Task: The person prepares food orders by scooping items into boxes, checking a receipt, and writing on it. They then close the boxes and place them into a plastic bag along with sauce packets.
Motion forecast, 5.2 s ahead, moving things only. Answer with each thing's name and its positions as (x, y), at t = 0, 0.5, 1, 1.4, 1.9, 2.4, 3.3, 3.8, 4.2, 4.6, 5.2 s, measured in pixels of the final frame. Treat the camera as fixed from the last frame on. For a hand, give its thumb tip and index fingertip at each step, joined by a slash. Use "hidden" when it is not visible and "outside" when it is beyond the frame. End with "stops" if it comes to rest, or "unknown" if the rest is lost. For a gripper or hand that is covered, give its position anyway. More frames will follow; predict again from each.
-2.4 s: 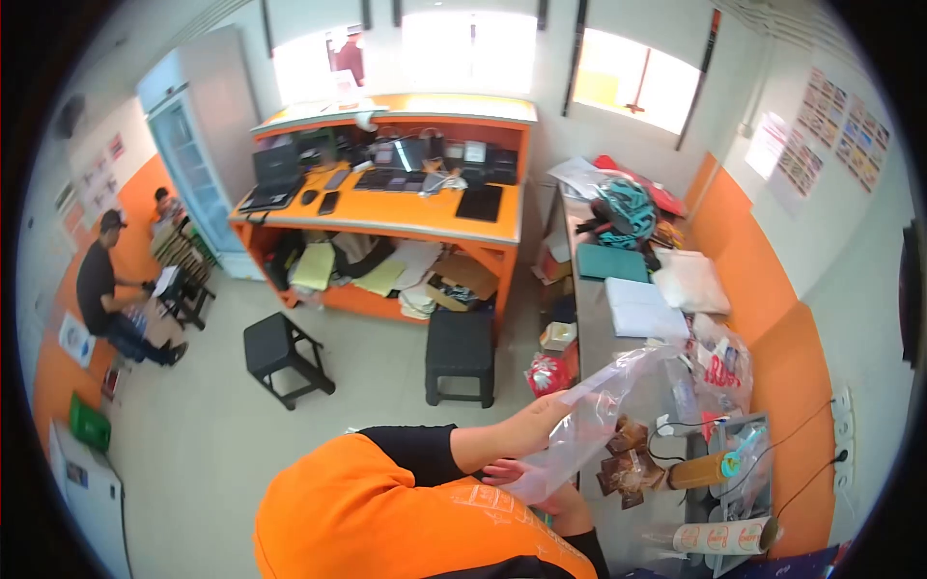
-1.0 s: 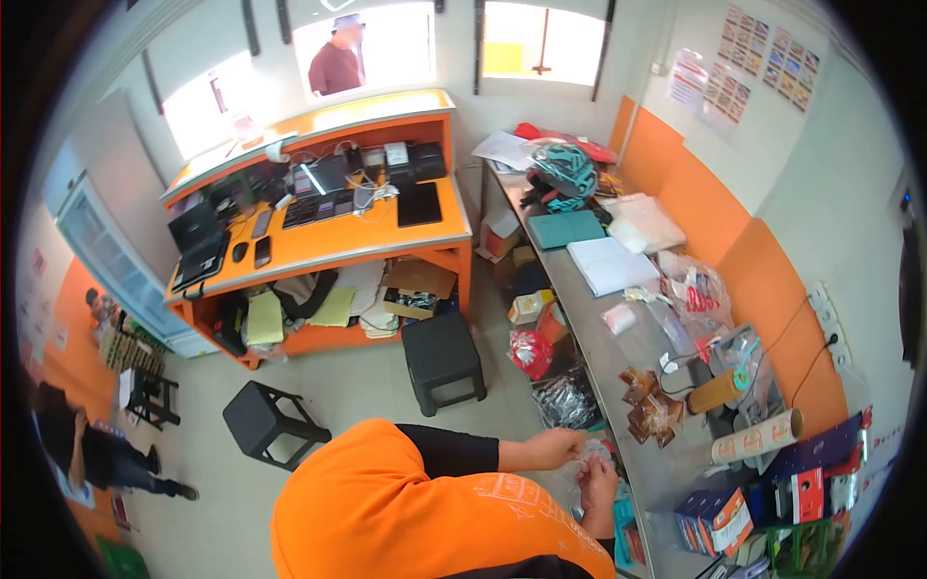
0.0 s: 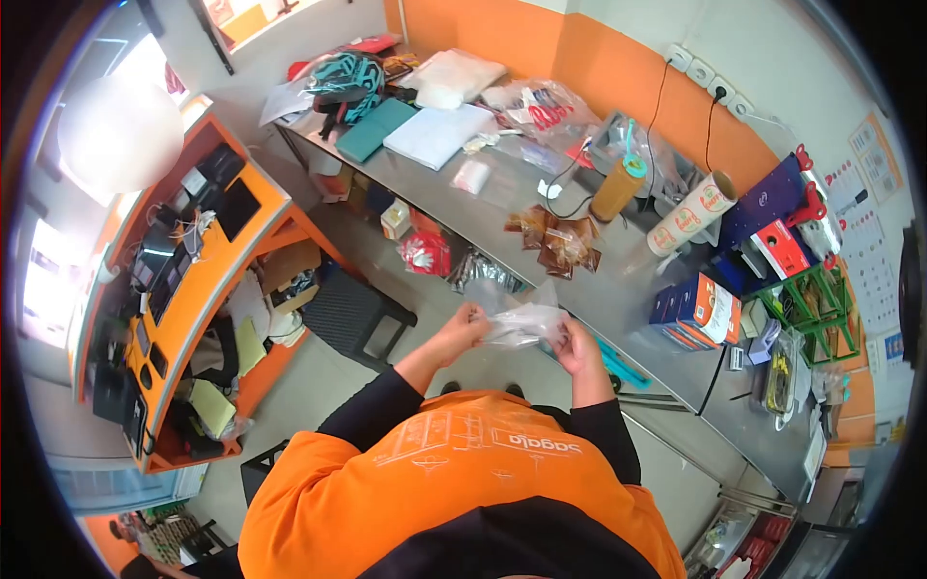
clear plastic carrier bag: (517, 318) (485, 313) (396, 403) (366, 462) (348, 439) (340, 430) (329, 394) (536, 331) (572, 331) (592, 296) (630, 288)
black smartphone: hidden hidden (284, 440) (303, 453) (275, 444) (264, 451) (187, 468) hidden hidden hidden hidden
left hand: (484, 321)/(486, 320) (423, 325)/(417, 317) (376, 449)/(373, 446) (364, 485)/(366, 485) (344, 465)/(344, 463) (333, 449)/(330, 446) (320, 400)/(326, 389) (510, 326)/(513, 315) (512, 299)/(513, 274) (591, 247)/(599, 237) (603, 248)/(601, 233)
right hand: (563, 318)/(560, 323) (532, 297)/(535, 291) (370, 358)/(360, 345) (279, 446)/(281, 450) (248, 423)/(257, 440) (243, 411)/(256, 431) (307, 354)/(305, 371) (548, 358)/(545, 311) (596, 390)/(591, 340) (597, 354)/(588, 335) (743, 171)/(743, 165)

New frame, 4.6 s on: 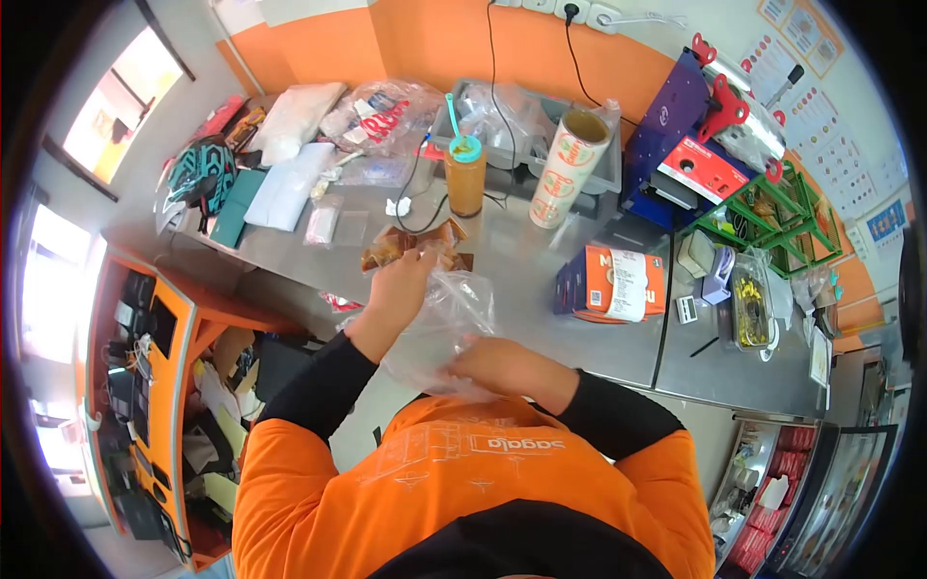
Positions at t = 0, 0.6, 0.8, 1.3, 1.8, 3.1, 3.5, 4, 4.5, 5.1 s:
clear plastic carrier bag: (442, 330) (499, 295) (500, 290) (506, 281) (508, 281) (504, 310) (495, 304) (497, 301) (496, 304) (501, 314)
orange and blue food box with receipt: (620, 282) (620, 282) (620, 282) (620, 282) (620, 282) (620, 282) (620, 282) (620, 282) (610, 283) (636, 226)
crumpled clear plastic bag: (510, 123) (510, 123) (510, 123) (513, 112) (511, 125) (586, 75) (616, 192) (510, 298) hidden hidden
left hand: (420, 278)/(426, 263) (454, 261)/(452, 240) (460, 269)/(449, 247) (470, 274)/(460, 269) (477, 274)/(466, 271) (463, 308)/(449, 295) (468, 281)/(464, 268) (460, 275)/(465, 278) (456, 274)/(463, 280) (462, 286)/(449, 288)
right hand: (473, 386)/(458, 368) (614, 94)/(612, 87) (538, 116)/(540, 88) (531, 102)/(530, 98) (503, 104)/(496, 94) (601, 57)/(589, 51) (561, 242)/(566, 227) (510, 327)/(515, 312) (612, 317)/(620, 253) (645, 252)/(637, 197)

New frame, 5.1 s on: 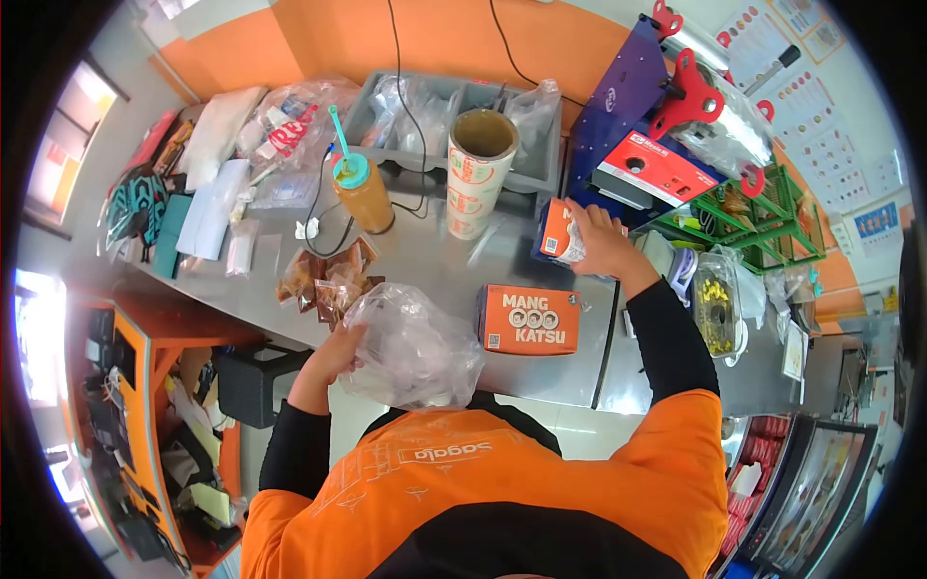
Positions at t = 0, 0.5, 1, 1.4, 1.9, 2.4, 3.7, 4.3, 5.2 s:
clear plastic carrier bag: (410, 347) (411, 349) (391, 382) (376, 346) (416, 338) (397, 345) (348, 336) (400, 357) (419, 343)
orange and blue food box with receipt: (572, 234) (569, 255) (569, 255) (569, 255) (569, 255) (569, 255) (569, 255) (569, 255) (555, 251)
orange and blue Mang Katsu box: (529, 320) (522, 320) (382, 321) (417, 343) (413, 325) (407, 334) (387, 315) hidden hidden
orange and blue Mang Katsu box: hidden hidden (526, 317) (526, 317) (526, 317) (526, 317) (411, 349) (410, 322) (436, 355)
left hand: (363, 325)/(357, 320) (362, 330)/(357, 329) (366, 331)/(378, 326) (351, 330)/(346, 311) (369, 341)/(366, 313) (315, 347)/(312, 335) (318, 341)/(332, 324) (316, 315)/(335, 293) (337, 361)/(337, 332)
right hand: (579, 270)/(570, 205) (546, 338)/(537, 265) (398, 379)/(400, 279) (425, 376)/(417, 318) (416, 366)/(416, 318) (474, 389)/(477, 363) (434, 387)/(413, 322) (440, 360)/(451, 314) (569, 289)/(572, 222)

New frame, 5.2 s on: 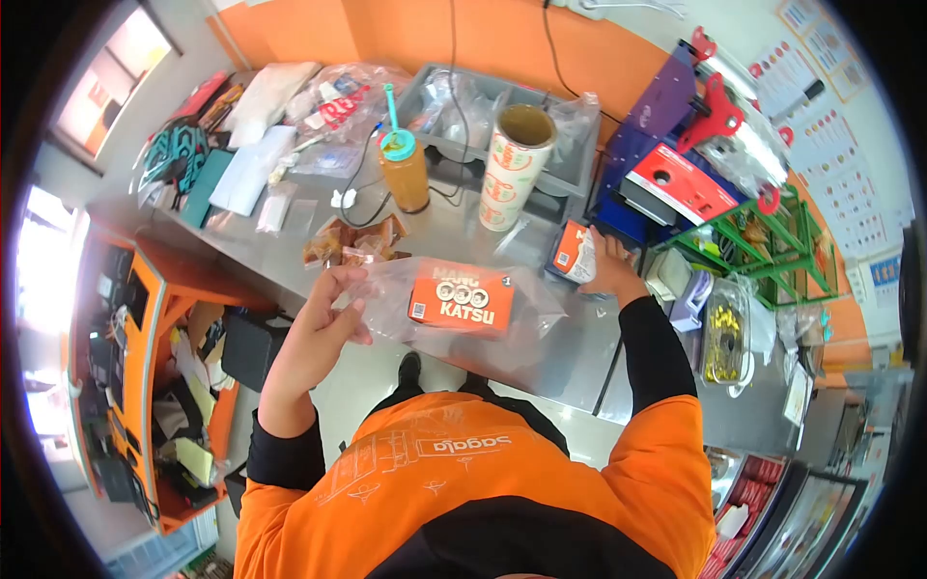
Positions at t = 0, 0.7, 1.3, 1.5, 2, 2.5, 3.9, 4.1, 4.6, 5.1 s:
clear plastic carrier bag: (442, 300) (459, 343) (433, 317) (420, 321) (463, 335) (442, 318) (452, 287) (449, 281) (447, 286) (444, 291)
orange and blue food box with receipt: (578, 253) (362, 250) (449, 287) (413, 297) (450, 314) (446, 323) (459, 304) (464, 293) (456, 296) (458, 302)
left hand: (361, 304)/(366, 278) (350, 289)/(364, 244) (411, 341)/(419, 307) (410, 350)/(419, 331) (406, 357)/(405, 324) (432, 287)/(436, 271) (438, 271)/(446, 258) (436, 266)/(442, 259) stops
right hand: (586, 291)/(598, 227) (414, 335)/(391, 189) (460, 322)/(454, 241) (451, 321)/(447, 250) (541, 366)/(532, 333) (494, 283)/(488, 277) (462, 304)/(475, 290) (460, 331)/(466, 313) (456, 315)/(459, 253) (458, 289)/(465, 265)

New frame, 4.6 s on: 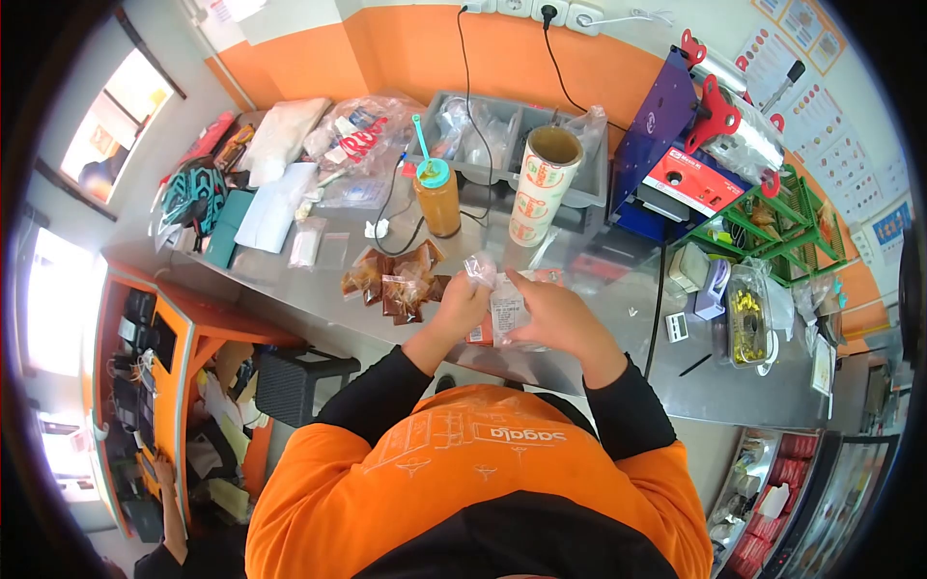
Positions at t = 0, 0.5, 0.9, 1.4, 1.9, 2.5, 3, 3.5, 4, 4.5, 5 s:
clear plastic carrier bag: (500, 300) (497, 305) (501, 300) (524, 313) (518, 311) (512, 318) (514, 303) (520, 330) (500, 345) (510, 352) (503, 362)
orange and blue food box with receipt: (510, 308) (510, 314) (512, 307) (527, 314) (516, 318) (520, 323) (517, 308) (520, 318) (498, 355) (500, 360) (500, 363)
left hand: (487, 280)/(489, 281) (485, 276)/(488, 282) (497, 286)/(498, 280) (502, 320)/(512, 305) (509, 313)/(513, 292) (514, 312)/(521, 296) (528, 308)/(527, 297) (533, 333)/(546, 316) (520, 356)/(541, 302) (541, 336)/(545, 311) (535, 331)/(537, 319)
right hand: (513, 326)/(510, 268) (511, 302)/(514, 279) (508, 321)/(516, 316) (556, 283)/(557, 268) (551, 247)/(546, 270) (512, 290)/(522, 275) (502, 336)/(515, 315) (515, 334)/(511, 315) (502, 336)/(504, 323) (499, 312)/(517, 315) (528, 325)/(531, 316)

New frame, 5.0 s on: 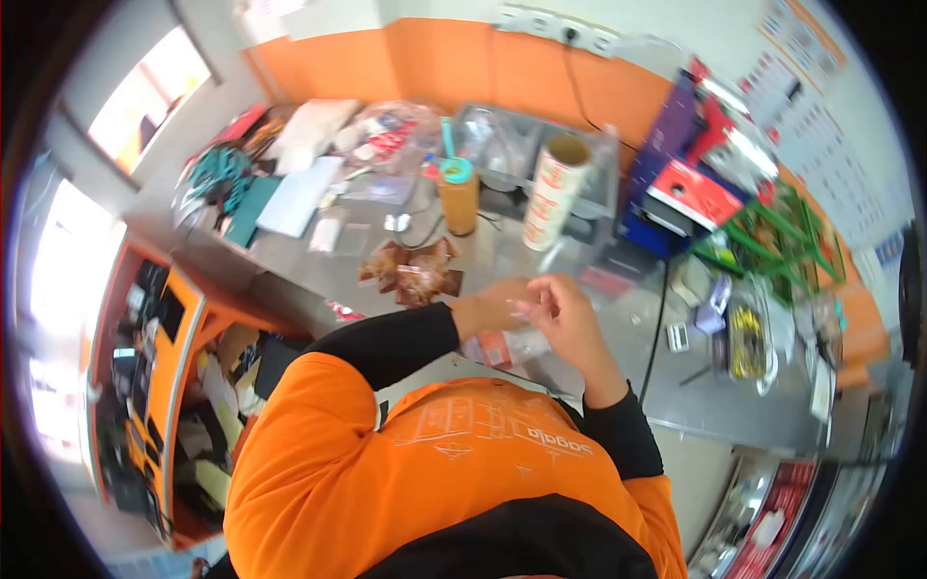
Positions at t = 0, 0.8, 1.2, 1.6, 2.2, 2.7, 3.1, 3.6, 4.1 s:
clear plastic carrier bag: (510, 342) (767, 284) (696, 291) (563, 333) (534, 325) (535, 321) (533, 328) (524, 337) (526, 337)
orange and blue food box with receipt: (507, 343) (778, 272) (695, 272) (557, 328) (531, 322) (528, 321) (525, 327) (517, 332) (515, 339)
left hand: (541, 319)/(544, 308) (835, 203)/(800, 184) (703, 239)/(704, 228) (580, 311)/(587, 295) (529, 316)/(529, 311) (531, 316)/(530, 302) (526, 358)/(533, 315) (530, 346)/(535, 320) (531, 311)/(534, 304)
right hand: (536, 301)/(540, 294) (668, 321)/(717, 297) (690, 338)/(663, 292) (589, 334)/(568, 344) (568, 244)/(569, 239) (624, 238)/(623, 232) (569, 297)/(563, 288) (540, 309)/(532, 304) (538, 311)/(528, 305)

